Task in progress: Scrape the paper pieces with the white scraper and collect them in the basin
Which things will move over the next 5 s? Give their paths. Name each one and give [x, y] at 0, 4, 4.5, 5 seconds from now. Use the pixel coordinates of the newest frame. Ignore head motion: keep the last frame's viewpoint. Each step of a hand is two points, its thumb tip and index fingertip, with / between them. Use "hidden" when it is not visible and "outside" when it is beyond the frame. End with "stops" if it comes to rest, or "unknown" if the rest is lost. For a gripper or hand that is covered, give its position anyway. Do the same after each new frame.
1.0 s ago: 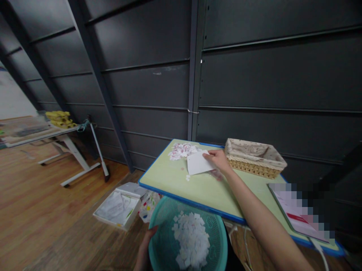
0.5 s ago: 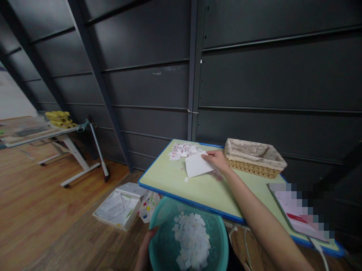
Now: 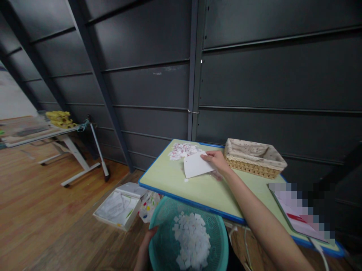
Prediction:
white scraper: [196, 166] [206, 157] [205, 167] [199, 188]
right hand: [201, 157]/[202, 160] [211, 155]/[211, 161] [209, 164]/[210, 170] [210, 194]/[206, 196]

